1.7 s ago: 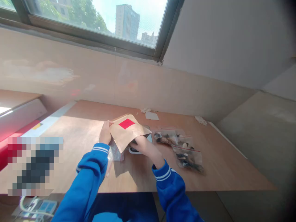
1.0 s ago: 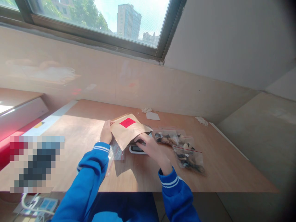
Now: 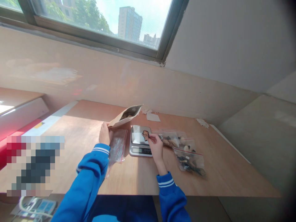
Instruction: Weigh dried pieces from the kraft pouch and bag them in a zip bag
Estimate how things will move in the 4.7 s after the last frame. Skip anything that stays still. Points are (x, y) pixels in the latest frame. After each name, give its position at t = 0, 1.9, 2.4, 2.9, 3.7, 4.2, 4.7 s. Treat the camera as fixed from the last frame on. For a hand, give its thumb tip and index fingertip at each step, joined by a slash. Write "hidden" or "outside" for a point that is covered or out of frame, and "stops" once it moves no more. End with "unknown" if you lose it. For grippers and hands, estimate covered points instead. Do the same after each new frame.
kraft pouch with red label: (126, 117) (130, 128) (130, 130) (129, 130) (129, 128) (128, 121) (128, 120)
handful of brown and pale dried pieces: hidden hidden hidden hidden (146, 134) (140, 134) (140, 137)
right hand: (148, 136)/(149, 136) (140, 136)/(134, 136) unknown

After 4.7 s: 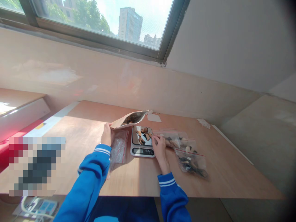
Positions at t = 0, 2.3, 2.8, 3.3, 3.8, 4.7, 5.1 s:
kraft pouch with red label: (129, 120) (130, 132) (130, 130) (130, 124) (128, 118) stops

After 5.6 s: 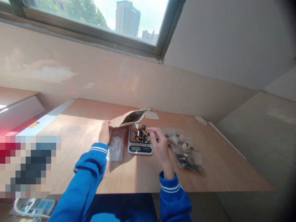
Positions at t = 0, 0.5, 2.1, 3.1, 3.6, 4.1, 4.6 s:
kraft pouch with red label: (127, 119) (128, 124) (130, 129) (129, 116) (128, 116) (128, 117) (130, 125)
small brown dried piece: hidden hidden hidden (134, 140) (135, 134) (133, 136) (133, 136)
right hand: (153, 132)/(147, 130) (143, 133)/(137, 131) (129, 130)/(128, 128) (140, 141)/(136, 141) (139, 134)/(134, 134) (151, 137)/(145, 135) (147, 133)/(142, 130)

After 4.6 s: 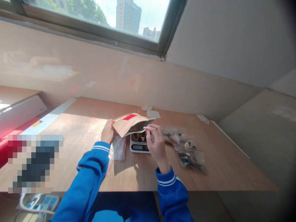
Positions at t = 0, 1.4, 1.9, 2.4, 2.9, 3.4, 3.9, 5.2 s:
kraft pouch with red label: (131, 124) (131, 125) (131, 116) (123, 109) (123, 109) (122, 108) (122, 109) (124, 109)
large dark dried slice: hidden hidden (157, 130) (159, 136) (160, 137) (161, 139) (159, 143) hidden
left hand: (113, 128)/(115, 123) (115, 126)/(115, 123) (115, 126)/(115, 123) (111, 126)/(111, 123) (113, 126)/(111, 123) (114, 125)/(109, 118) (116, 126)/(110, 119) (116, 127)/(111, 119)

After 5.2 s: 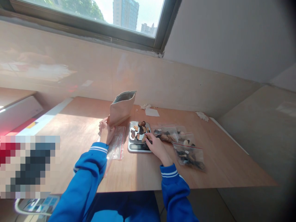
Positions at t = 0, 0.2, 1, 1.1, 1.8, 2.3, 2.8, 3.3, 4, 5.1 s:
kraft pouch with red label: (122, 109) (122, 109) (122, 109) (122, 109) (122, 108) (122, 108) (122, 109) (122, 108) (122, 109) (117, 105)
large dark dried slice: hidden hidden (156, 146) (155, 144) (147, 134) (145, 137) stops
dark oblong dried piece: (145, 139) (145, 139) (168, 150) (171, 151) stops
left hand: (114, 126)/(109, 118) (113, 126)/(108, 118) (114, 126)/(109, 119) (114, 126)/(109, 119) (114, 126)/(108, 119) (113, 126)/(109, 119) (113, 126)/(108, 119) (113, 127)/(108, 119) (113, 126)/(109, 120) (114, 154)/(105, 158)
right hand: (146, 139)/(144, 136) (146, 140)/(144, 139) (159, 139)/(156, 139) (157, 137)/(155, 136) (151, 136)/(149, 133) (146, 137)/(143, 134) (146, 138)/(143, 135) (158, 138)/(153, 134) (151, 136)/(147, 131) (167, 138)/(163, 132)

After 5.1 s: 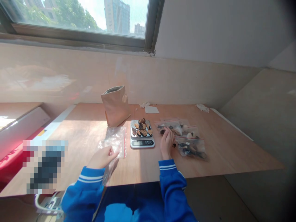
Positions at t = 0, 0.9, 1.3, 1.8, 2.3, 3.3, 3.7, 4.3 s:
clear zip bag: (114, 144) (122, 140) (137, 132) (124, 138) (129, 136) stops
bunch of mixed dried slices: (148, 131) (148, 131) (148, 131) (148, 132) (150, 132) (133, 133) (135, 127) hidden
left hand: (117, 151)/(110, 156) (131, 135)/(130, 141) (123, 126)/(121, 135) (116, 126)/(114, 134) (123, 130)/(121, 137) stops
right hand: (167, 131)/(163, 127) (131, 141)/(132, 146) (149, 130)/(150, 138) (146, 129)/(153, 126) (151, 130)/(152, 131) (133, 135)/(133, 131) (137, 128)/(136, 126) (144, 127)/(143, 121)

